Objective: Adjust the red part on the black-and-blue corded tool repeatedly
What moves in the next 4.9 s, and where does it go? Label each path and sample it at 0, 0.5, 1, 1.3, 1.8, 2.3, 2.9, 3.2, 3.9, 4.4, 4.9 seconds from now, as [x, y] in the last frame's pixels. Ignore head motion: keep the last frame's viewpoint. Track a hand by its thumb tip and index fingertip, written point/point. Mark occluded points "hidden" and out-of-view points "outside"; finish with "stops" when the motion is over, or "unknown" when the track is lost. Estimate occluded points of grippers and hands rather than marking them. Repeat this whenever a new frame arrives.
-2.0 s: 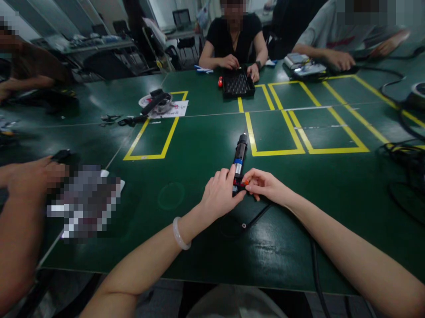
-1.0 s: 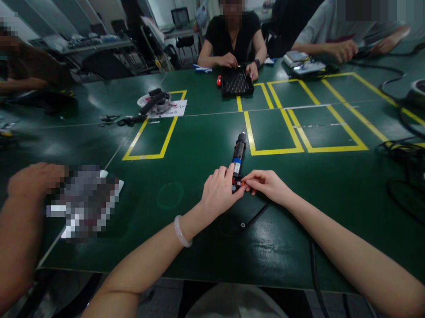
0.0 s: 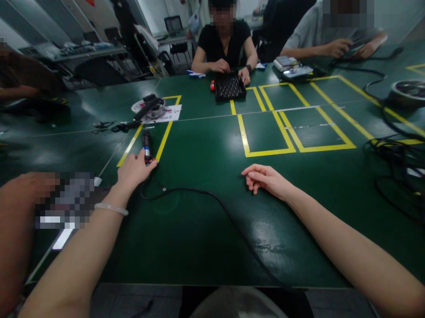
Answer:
black-and-blue corded tool: [147, 149] [129, 144] [128, 146] [129, 148] [159, 155] [216, 162] [228, 167] stops
left hand: [157, 161]/[145, 155] [143, 158]/[125, 152] [136, 154]/[125, 156] [138, 155]/[127, 157] [165, 166]/[157, 162] [220, 182]/[213, 167] [233, 193]/[225, 171] stops
right hand: [247, 174]/[243, 175] [247, 175]/[242, 176] [246, 175]/[242, 176] [245, 175]/[241, 177] [243, 176]/[240, 179] [237, 184]/[233, 182] [235, 182]/[238, 184] [235, 183]/[238, 183] [233, 189]/[236, 187] [233, 191]/[238, 188] [237, 188]/[237, 182]

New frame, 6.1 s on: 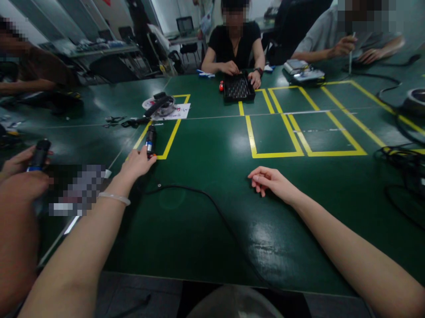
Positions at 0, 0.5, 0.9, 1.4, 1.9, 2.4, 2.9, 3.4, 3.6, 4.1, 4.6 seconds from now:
black-and-blue corded tool: [150, 144] [141, 140] [143, 139] [184, 151] [230, 160] [238, 165] [237, 166] [238, 166] [238, 166] [237, 166] [229, 163]
left hand: [157, 156]/[147, 149] [152, 154]/[135, 146] [147, 148]/[138, 152] [189, 164]/[181, 160] [233, 182]/[225, 167] [237, 192]/[233, 170] [237, 192]/[232, 170] [239, 192]/[233, 170] [239, 192]/[232, 170] [241, 190]/[232, 170] [229, 189]/[227, 167]
right hand: [251, 177]/[250, 179] [251, 176]/[249, 178] [250, 176]/[249, 179] [252, 172]/[258, 183] [242, 185]/[236, 177] [241, 179]/[246, 184] [239, 189]/[240, 188] [239, 190]/[242, 188] [238, 190]/[242, 188] [240, 190]/[240, 188] [253, 177]/[249, 176]

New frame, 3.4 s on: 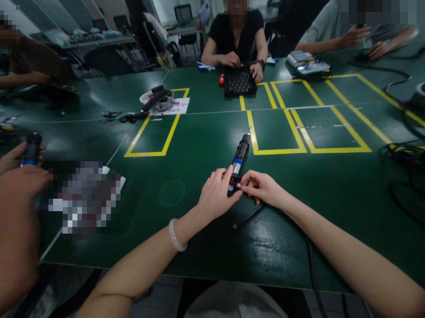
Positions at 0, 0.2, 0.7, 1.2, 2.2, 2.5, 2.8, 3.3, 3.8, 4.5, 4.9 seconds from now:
black-and-blue corded tool: [239, 163] [239, 164] [239, 163] [231, 160] [136, 135] [135, 134] [136, 133] [152, 140] [210, 152] [237, 162] [236, 163]
left hand: [240, 190]/[234, 167] [241, 190]/[234, 167] [242, 188]/[233, 167] [230, 186]/[228, 164] [145, 147]/[134, 144] [151, 148]/[132, 143] [142, 141]/[133, 145] [158, 148]/[150, 149] [215, 171]/[206, 162] [240, 192]/[232, 168] [240, 191]/[232, 168]
right hand: [240, 188]/[244, 186] [240, 188]/[243, 186] [241, 188]/[242, 186] [255, 175]/[250, 173] [253, 175]/[250, 177] [252, 175]/[249, 177] [251, 175]/[249, 177] [251, 175]/[248, 177] [247, 178]/[250, 182] [245, 179]/[247, 181] [245, 185]/[244, 181]

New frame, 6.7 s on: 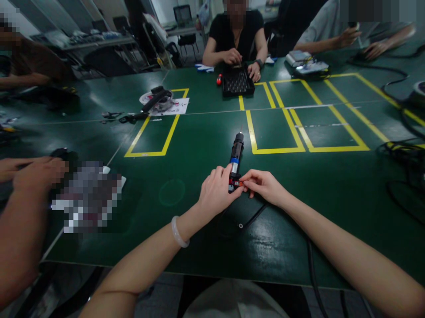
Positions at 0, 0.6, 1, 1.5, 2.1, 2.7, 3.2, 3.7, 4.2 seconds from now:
black-and-blue corded tool: [235, 163] [227, 159] [184, 148] [143, 137] [143, 135] [189, 149] [235, 157] [235, 161] [236, 161]
left hand: [241, 187]/[232, 167] [229, 183]/[223, 163] [189, 165]/[179, 151] [152, 149]/[140, 143] [147, 145]/[140, 147] [193, 164]/[186, 160] [238, 180]/[229, 163] [240, 188]/[231, 165] [242, 188]/[232, 165]
right hand: [241, 185]/[242, 183] [254, 170]/[252, 172] [253, 170]/[251, 173] [253, 170]/[251, 173] [253, 171]/[251, 173] [248, 171]/[252, 179] [240, 181]/[234, 178] [241, 175]/[243, 177] [239, 183]/[244, 180]

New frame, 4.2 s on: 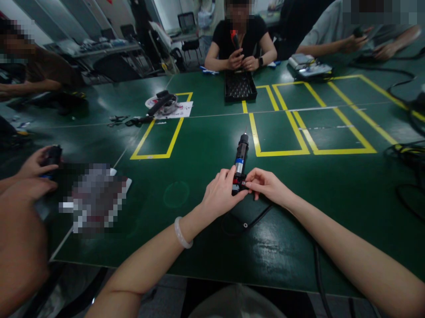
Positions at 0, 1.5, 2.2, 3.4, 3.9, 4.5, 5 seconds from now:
black-and-blue corded tool: [240, 163] [176, 149] [140, 137] [201, 154] [243, 163] stops
left hand: [246, 190]/[236, 167] [183, 164]/[173, 154] [155, 150]/[137, 145] [203, 169]/[196, 162] [246, 186]/[237, 167] [243, 194]/[238, 170] [243, 193]/[238, 170]
right hand: [243, 185]/[248, 182] [257, 174]/[258, 178] [257, 173]/[258, 178] [256, 172]/[257, 177] [245, 185]/[242, 182] [248, 183]/[249, 181] [248, 189]/[248, 184]

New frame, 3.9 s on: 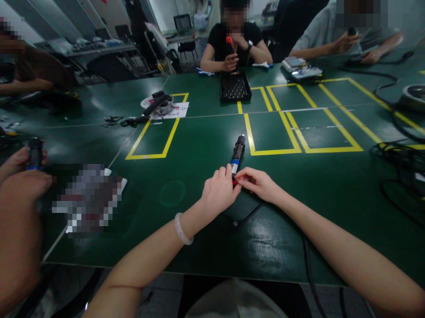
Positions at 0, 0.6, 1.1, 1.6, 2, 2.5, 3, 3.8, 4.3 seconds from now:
black-and-blue corded tool: [236, 162] [236, 163] [236, 163] [236, 164] [237, 163] [238, 163] [237, 163] [169, 145] [140, 137]
left hand: [240, 183]/[232, 166] [237, 191]/[232, 168] [237, 191]/[232, 168] [237, 191]/[232, 168] [238, 192]/[233, 168] [243, 191]/[234, 167] [241, 188]/[233, 166] [175, 160]/[164, 151] [146, 149]/[135, 147]
right hand: [238, 182]/[236, 180] [241, 180]/[242, 179] [241, 186]/[242, 181] [240, 186]/[243, 183] [241, 186]/[244, 183] [240, 186]/[245, 184] [246, 178]/[245, 177] [250, 173]/[248, 176] [250, 172]/[248, 176]

